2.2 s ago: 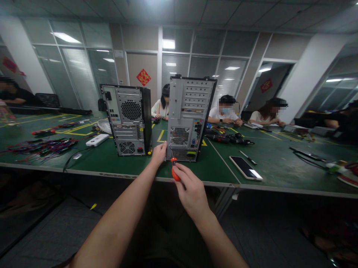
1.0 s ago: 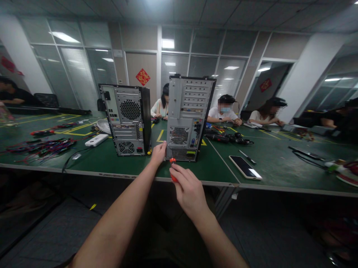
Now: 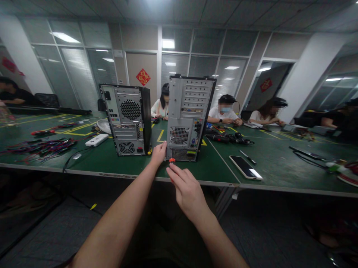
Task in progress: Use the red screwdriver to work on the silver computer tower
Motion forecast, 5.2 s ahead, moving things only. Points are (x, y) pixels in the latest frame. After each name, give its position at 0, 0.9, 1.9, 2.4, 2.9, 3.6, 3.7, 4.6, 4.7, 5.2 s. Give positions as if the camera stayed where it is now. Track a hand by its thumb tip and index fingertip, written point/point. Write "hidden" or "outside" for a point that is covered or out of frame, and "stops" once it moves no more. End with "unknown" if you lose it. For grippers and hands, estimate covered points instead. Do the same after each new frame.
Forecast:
right hand: (176, 180)/(164, 168) (177, 178)/(167, 168) (176, 177)/(170, 167) (176, 176)/(171, 167) (177, 177)/(171, 167) (176, 178)/(168, 169) (177, 179)/(166, 170) (174, 176)/(173, 168) stops

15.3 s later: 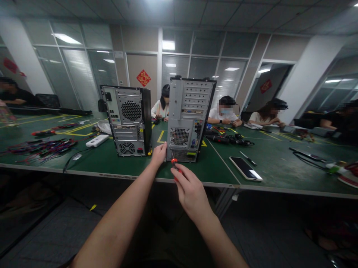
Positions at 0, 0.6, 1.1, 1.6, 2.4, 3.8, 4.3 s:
red and black screwdriver: (175, 165) (176, 166) (176, 169) (175, 162) (174, 167) (197, 179) (195, 177)
left hand: (166, 142)/(167, 152) (166, 142)/(167, 152) (166, 142)/(167, 152) (167, 142)/(167, 152) (167, 141)/(167, 151) (156, 157)/(159, 158) (171, 153)/(168, 155)
right hand: (178, 179)/(169, 169) (177, 178)/(170, 169) (173, 176)/(173, 170) (175, 170)/(176, 164) (173, 169)/(176, 169) (198, 181)/(199, 183) (195, 180)/(196, 181)

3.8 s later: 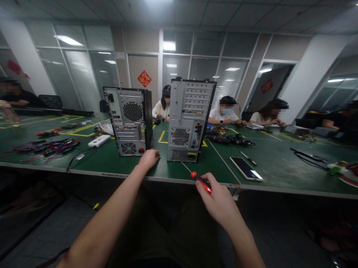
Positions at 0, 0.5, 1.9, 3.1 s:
left hand: (158, 157)/(160, 158) (172, 154)/(169, 155) (176, 158)/(175, 156) (177, 159)/(175, 154)

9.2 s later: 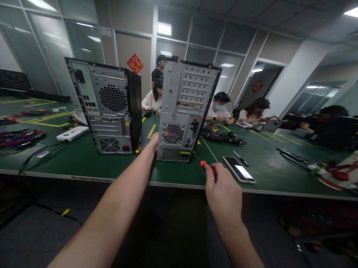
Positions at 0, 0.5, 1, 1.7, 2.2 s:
red and black screwdriver: (206, 167) (206, 170) (204, 172) (205, 171) (202, 174)
right hand: (206, 168)/(207, 169) (205, 171)/(207, 167) (203, 174)/(203, 170) (204, 175)/(204, 175) (202, 178)/(202, 175)

